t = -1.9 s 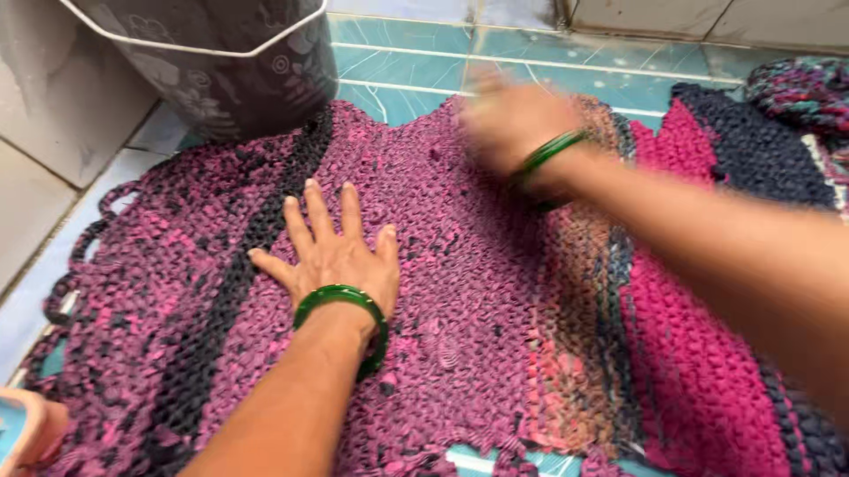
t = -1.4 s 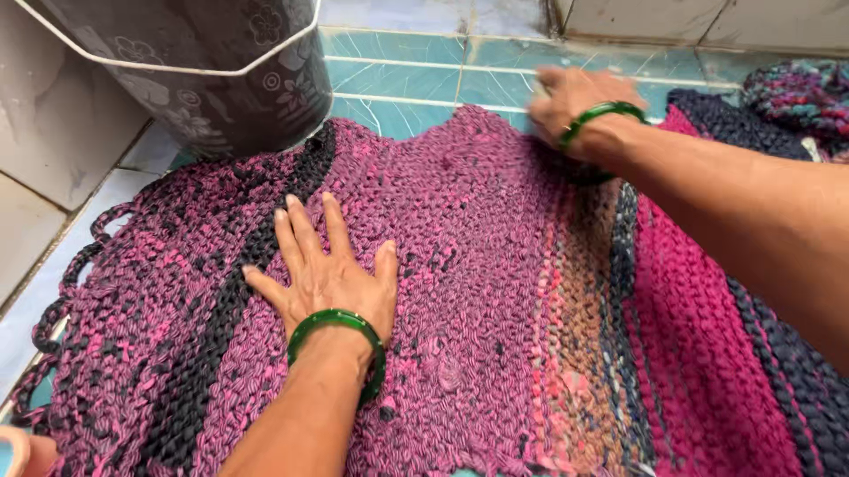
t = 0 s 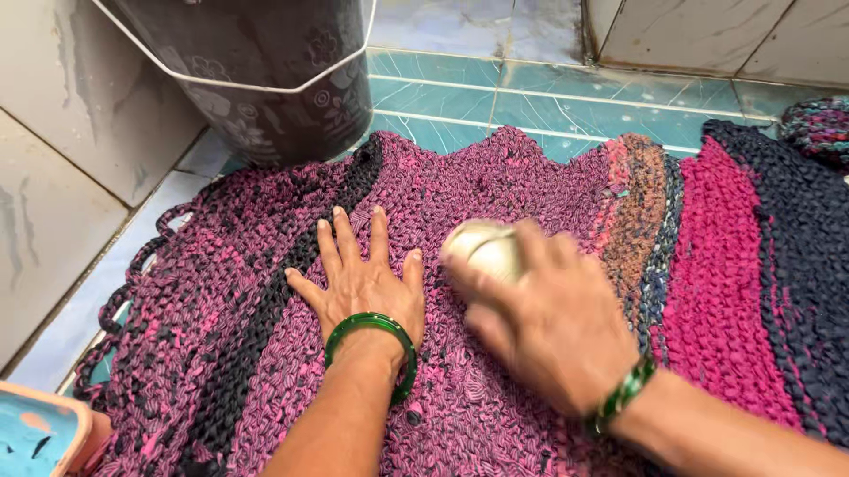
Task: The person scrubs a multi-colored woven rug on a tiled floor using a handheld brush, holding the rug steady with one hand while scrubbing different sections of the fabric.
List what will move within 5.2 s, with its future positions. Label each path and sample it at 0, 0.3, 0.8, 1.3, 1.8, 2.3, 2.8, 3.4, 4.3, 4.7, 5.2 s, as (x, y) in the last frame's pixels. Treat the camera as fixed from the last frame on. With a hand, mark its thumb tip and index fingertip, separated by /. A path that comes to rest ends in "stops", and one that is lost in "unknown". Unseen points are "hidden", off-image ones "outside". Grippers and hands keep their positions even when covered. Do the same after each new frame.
cream oval scrub brush: (487, 258) (712, 197) (802, 236) (685, 225) (564, 214) (440, 202) (505, 153) (495, 131) (312, 172) (471, 131) (629, 169)
left hand: (413, 254)/(372, 205) (414, 252)/(372, 201) (460, 285)/(393, 223) (534, 314)/(450, 235) (375, 310)/(315, 252) (290, 239)/(261, 196) (298, 266)/(255, 207) (319, 274)/(263, 207) (252, 253)/(228, 211) (286, 226)/(255, 174) (302, 233)/(253, 202)
right hand: (474, 311)/(451, 261) (683, 199)/(702, 149) (782, 250)/(834, 210) (716, 224)/(768, 201) (489, 202)/(523, 154) (405, 223)/(443, 174) (453, 181)/(486, 165) (467, 134)/(492, 112) (316, 205)/(344, 168) (451, 131)/(470, 102) (591, 150)/(624, 145)

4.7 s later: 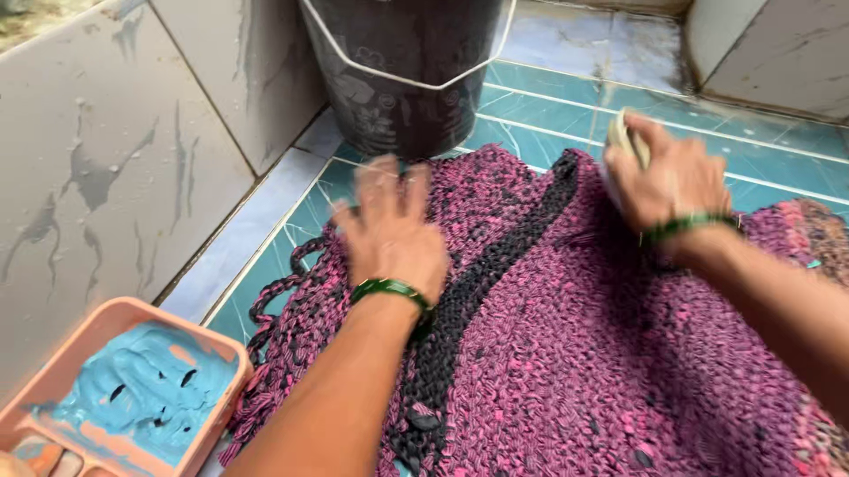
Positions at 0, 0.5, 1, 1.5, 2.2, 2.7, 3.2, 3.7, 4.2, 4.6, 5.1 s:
cream oval scrub brush: (626, 152) (788, 208) (730, 179) (638, 176) (751, 194) (660, 194) (589, 240) (628, 210) (817, 200) outside (600, 248)
left hand: (428, 226)/(404, 172) (447, 235)/(398, 199) (519, 239)/(491, 195) (513, 241)/(484, 196) (509, 236)/(474, 192) (520, 239)/(506, 194) (520, 242)/(506, 198) (523, 244)/(506, 199) (525, 244)/(508, 202) (519, 243)/(504, 199) (483, 273)/(463, 223)
right hand: (609, 151)/(624, 122) (749, 185)/(780, 182) (711, 177)/(724, 161) (626, 203)/(628, 182) (719, 208)/(743, 169) (637, 232)/(649, 184) (597, 258)/(596, 228) (636, 205)/(626, 224) (789, 189)/(813, 153) (804, 242)/(810, 189) (580, 289)/(570, 236)

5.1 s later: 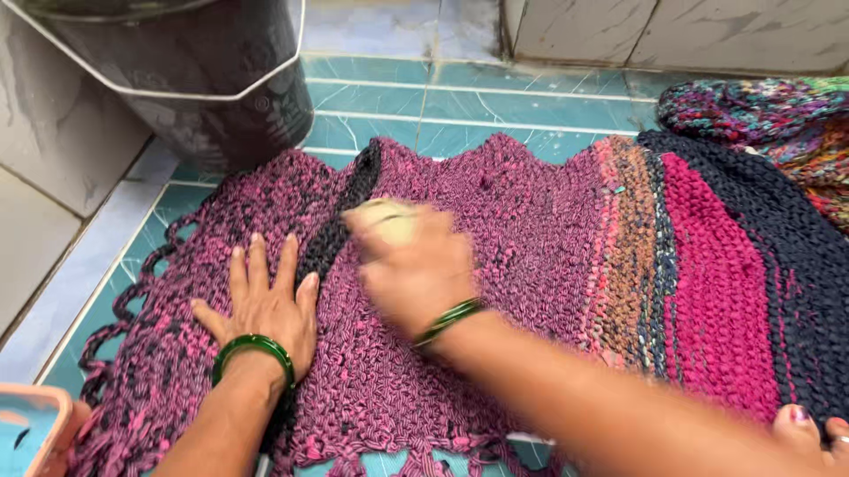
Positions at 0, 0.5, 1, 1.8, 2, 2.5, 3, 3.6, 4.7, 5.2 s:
cream oval scrub brush: (389, 229) (379, 252) (492, 209) (371, 256) (539, 178) (340, 225) (241, 240) (246, 200) (267, 248) (327, 218)
left hand: (311, 273)/(289, 231) (318, 277)/(297, 238) (315, 276)/(293, 238) (311, 280)/(291, 239) (311, 277)/(288, 239) (250, 278)/(230, 236) (248, 284)/(212, 243) (250, 285)/(215, 241) (300, 298)/(220, 236) (302, 297)/(221, 237)
right hand: (379, 269)/(359, 224) (383, 237)/(435, 238) (453, 235)/(464, 189) (368, 294)/(356, 245) (521, 182)/(527, 152) (346, 272)/(356, 234) (251, 273)/(250, 238) (257, 237)/(248, 203) (276, 297)/(244, 244) (331, 250)/(334, 223)

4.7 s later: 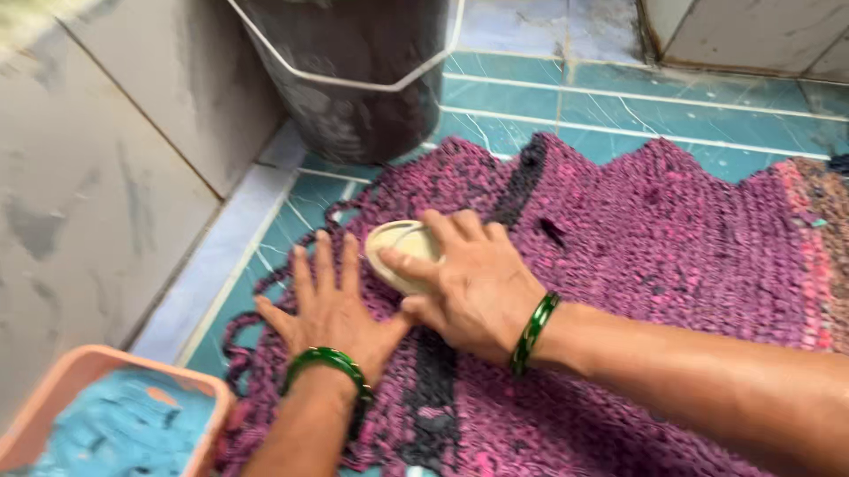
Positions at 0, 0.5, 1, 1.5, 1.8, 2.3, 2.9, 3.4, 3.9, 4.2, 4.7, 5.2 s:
cream oval scrub brush: (407, 256) (465, 227) (624, 141) (768, 195) (609, 224) (604, 154) (634, 146) (701, 131) (752, 170) (687, 243) (759, 169) (812, 175)
left hand: (426, 311)/(345, 233) (428, 310)/(346, 235) (427, 304)/(340, 240) (463, 250)/(412, 203) (517, 241)/(454, 185) (547, 277)/(476, 206) (560, 291)/(476, 210) (548, 297)/(467, 210) (568, 301)/(517, 224) (570, 297)/(520, 224) (560, 286)/(509, 221) (550, 277)/(513, 220)
right hand: (411, 310)/(385, 249) (469, 264)/(469, 232) (607, 134)/(618, 101) (726, 213)/(759, 169) (612, 257)/(624, 219) (604, 174)/(609, 143) (626, 163)/(637, 150) (672, 130)/(681, 105) (729, 196)/(724, 150) (663, 270)/(656, 220) (713, 174)/(713, 137) (782, 169)/(817, 122)

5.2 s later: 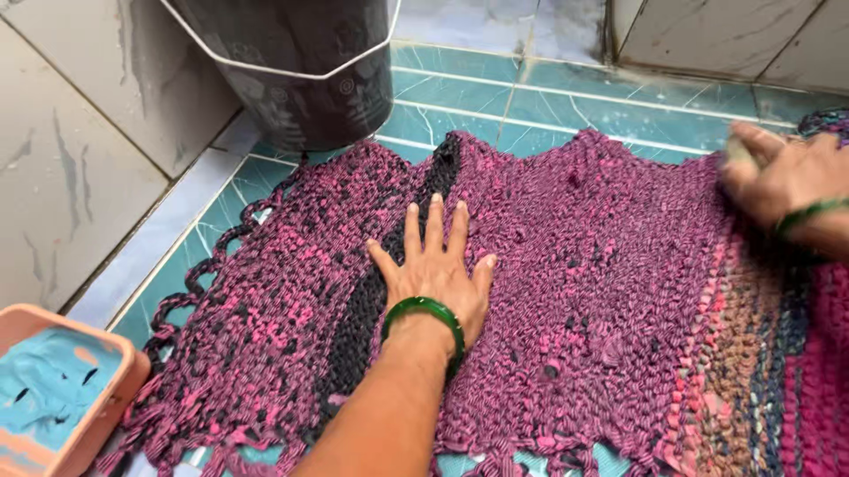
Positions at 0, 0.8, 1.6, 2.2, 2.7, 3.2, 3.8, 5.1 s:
cream oval scrub brush: (743, 162) (639, 221) (546, 206) (514, 197) (516, 188) (623, 169) (637, 178) (709, 247)
left hand: (489, 256)/(457, 202) (480, 257)/(457, 204) (478, 251)/(447, 199) (482, 253)/(441, 201) (466, 243)/(438, 194) (465, 248)/(433, 202) (454, 248)/(420, 203) (471, 230)/(451, 189)
right hand: (715, 156)/(749, 112) (620, 214)/(625, 184) (531, 241)/(542, 208) (498, 227)/(500, 182) (497, 208)/(516, 192) (605, 160)/(620, 161) (604, 191)/(623, 162) (671, 271)/(694, 213)

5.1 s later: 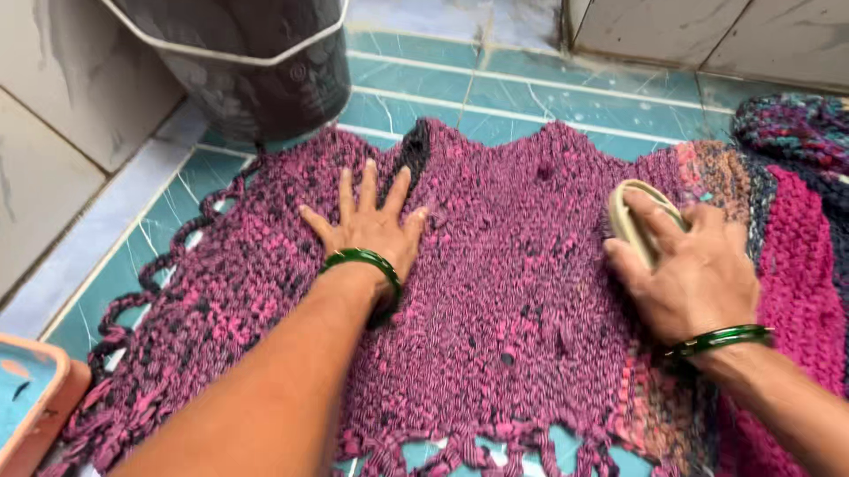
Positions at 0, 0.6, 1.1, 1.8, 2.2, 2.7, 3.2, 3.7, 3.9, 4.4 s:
cream oval scrub brush: (646, 225) (577, 206) (595, 204) (810, 224) outside (620, 225) (599, 285) (538, 264) (630, 190) (531, 213)
left hand: (422, 213)/(402, 171) (356, 205)/(343, 167) (478, 242)/(437, 177) (480, 253)/(438, 184) (461, 261)/(413, 196) (539, 302)/(482, 207) (540, 317)/(479, 212) (482, 252)/(441, 189) (464, 259)/(433, 206) (459, 253)/(432, 202)
right hand: (612, 249)/(634, 193) (543, 236)/(561, 183) (593, 246)/(577, 193) (749, 237)/(775, 191) (782, 218)/(821, 173) (638, 263)/(649, 210) (604, 350)/(591, 283) (532, 319)/(540, 264) (618, 233)/(618, 186) (519, 255)/(533, 210)

